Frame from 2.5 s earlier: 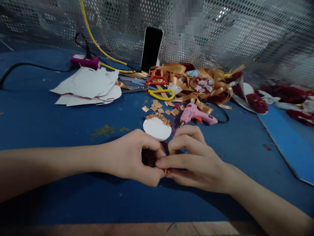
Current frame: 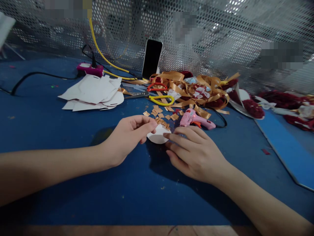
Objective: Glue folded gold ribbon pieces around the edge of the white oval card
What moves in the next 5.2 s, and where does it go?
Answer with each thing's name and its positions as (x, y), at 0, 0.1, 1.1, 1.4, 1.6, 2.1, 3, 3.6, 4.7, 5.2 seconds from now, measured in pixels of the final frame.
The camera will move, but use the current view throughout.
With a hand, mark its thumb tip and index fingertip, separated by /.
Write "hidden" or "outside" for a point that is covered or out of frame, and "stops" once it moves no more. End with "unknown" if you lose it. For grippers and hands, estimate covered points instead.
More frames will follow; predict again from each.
small folded gold ribbon piece: (156, 122) (155, 120) (169, 138) hidden hidden hidden hidden hidden hidden hidden
scissors with red and yellow handles: (151, 95) (151, 95) (151, 95) (151, 95) (151, 95) (151, 95) (186, 82) (188, 124) (181, 131) (181, 131)
left hand: (160, 123)/(156, 128) (158, 121)/(155, 128) (168, 139)/(164, 140) (166, 132)/(161, 133) (163, 124)/(159, 131) (164, 121)/(159, 128) (162, 121)/(159, 126) (156, 116)/(149, 115) (161, 125)/(156, 122) (160, 123)/(154, 126)
right hand: (169, 150)/(167, 148) (168, 150)/(165, 145) (167, 147)/(168, 145) (175, 139)/(172, 142) (180, 144)/(184, 163) (169, 103)/(162, 101) (191, 89)/(188, 65) (178, 137)/(188, 116) (168, 147)/(181, 127) (169, 149)/(181, 126)

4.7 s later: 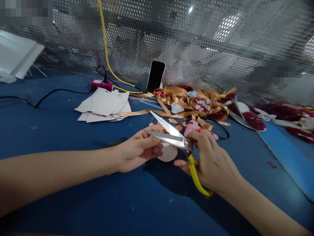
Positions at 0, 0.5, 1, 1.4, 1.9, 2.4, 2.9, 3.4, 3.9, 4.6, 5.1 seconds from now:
scissors with red and yellow handles: (186, 144) (186, 144) (191, 142) (189, 140) (186, 142) (186, 143) (188, 144) (195, 139) (197, 137) (190, 141) (189, 140)
left hand: (170, 139)/(164, 135) (170, 137)/(163, 139) (168, 133)/(162, 135) (166, 130)/(159, 133) (163, 132)/(154, 135) (161, 133)/(155, 135) (161, 133)/(156, 133) (164, 132)/(160, 136) (163, 128)/(160, 132) (165, 138)/(158, 136) (164, 138)/(158, 138)
right hand: (174, 158)/(185, 139) (176, 160)/(186, 138) (183, 164)/(185, 138) (178, 160)/(188, 135) (176, 161)/(184, 139) (176, 161)/(184, 142) (180, 160)/(185, 139) (184, 150)/(190, 133) (186, 149)/(192, 130) (187, 147)/(195, 130) (188, 146)/(196, 131)

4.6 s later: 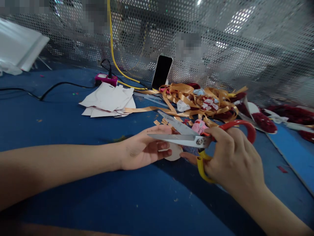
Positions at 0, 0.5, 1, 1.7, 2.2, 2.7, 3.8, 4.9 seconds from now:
small folded gold ribbon piece: hidden hidden hidden hidden hidden hidden (164, 126) (173, 161)
scissors with red and yellow handles: (200, 141) (198, 140) (199, 141) (199, 140) (217, 128) (212, 122) (164, 107) (164, 107)
pink hot glue gun: (200, 127) (200, 127) (200, 127) (200, 127) (200, 127) (200, 127) (206, 129) (215, 129)
left hand: (172, 136)/(164, 134) (171, 137)/(165, 136) (171, 138)/(173, 133) (172, 133)/(173, 136) (167, 126)/(168, 128) (183, 139)/(173, 138) (164, 125)/(166, 129) (168, 156)/(174, 161)
right hand: (194, 147)/(205, 129) (196, 146)/(205, 130) (192, 148)/(207, 131) (191, 148)/(208, 131) (198, 141)/(215, 120) (202, 131)/(211, 113) (204, 135)/(200, 127) (210, 139)/(216, 137)

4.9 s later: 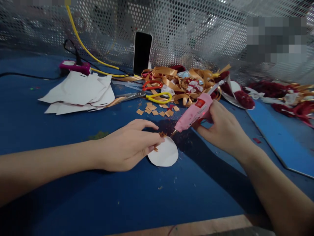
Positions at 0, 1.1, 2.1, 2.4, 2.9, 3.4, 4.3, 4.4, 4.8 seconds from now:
small folded gold ribbon piece: (156, 149) (155, 148) (157, 147) (157, 139) (164, 135) (170, 135) (169, 134) stops
pink hot glue gun: (197, 110) (189, 114) (202, 106) (198, 113) (195, 116) stops
left hand: (151, 145)/(157, 149) (152, 146)/(159, 149) (152, 144)/(158, 149) (153, 141)/(152, 144) (161, 137)/(158, 139) (161, 134)/(162, 139) (155, 143)/(163, 136) stops
right hand: (194, 121)/(200, 118) (192, 122)/(201, 121) (202, 115)/(203, 105) (199, 120)/(202, 115) (173, 136)/(169, 136) (177, 135)/(175, 137) (171, 134)/(172, 137) stops

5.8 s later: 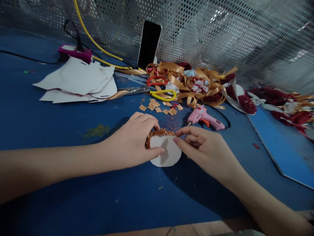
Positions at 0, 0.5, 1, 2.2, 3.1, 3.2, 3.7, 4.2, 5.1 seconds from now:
white oval card with gold ribbon trim: (165, 149) (165, 149) (165, 153) (162, 159) (161, 158) (162, 158) (162, 158) (163, 157) (162, 151)
small folded gold ribbon piece: (173, 134) (179, 139) (179, 138) (173, 142) (172, 142) (172, 142) (172, 143) (175, 143) (176, 135)
left hand: (163, 151)/(159, 134) (164, 146)/(158, 145) (162, 150)/(157, 152) (160, 153)/(153, 157) (161, 152)/(159, 155) (161, 152)/(160, 155) (161, 153)/(159, 156) (162, 152)/(159, 156) (169, 142)/(162, 139)
right hand: (174, 138)/(175, 138) (182, 143)/(177, 140) (185, 140)/(181, 139) (181, 140)/(179, 143) (176, 147)/(174, 144) (176, 147)/(175, 144) (181, 146)/(176, 141) (180, 145)/(178, 145) (177, 144)/(182, 157)

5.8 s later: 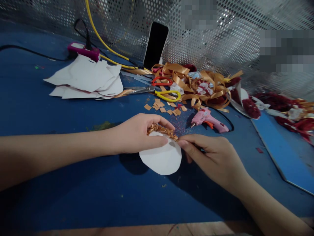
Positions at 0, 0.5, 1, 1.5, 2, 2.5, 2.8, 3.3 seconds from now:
white oval card with gold ribbon trim: (161, 152) (159, 156) (158, 157) (157, 158) (156, 155) (155, 155) (157, 156) (159, 155)
small folded gold ribbon piece: (176, 139) (175, 144) (174, 146) (172, 145) (173, 143) (172, 145) (172, 144) hidden
left hand: (168, 144)/(172, 132) (166, 147)/(172, 135) (168, 149)/(172, 135) (169, 150)/(171, 135) (170, 144)/(172, 134) (168, 148)/(174, 135) (168, 149)/(174, 135) (172, 141)/(173, 141)
right hand: (181, 141)/(176, 149) (179, 148)/(176, 150) (176, 150)/(172, 152) (178, 148)/(174, 154) (179, 145)/(175, 146) (178, 147)/(175, 146) (178, 146)/(174, 145) (172, 148)/(174, 156)

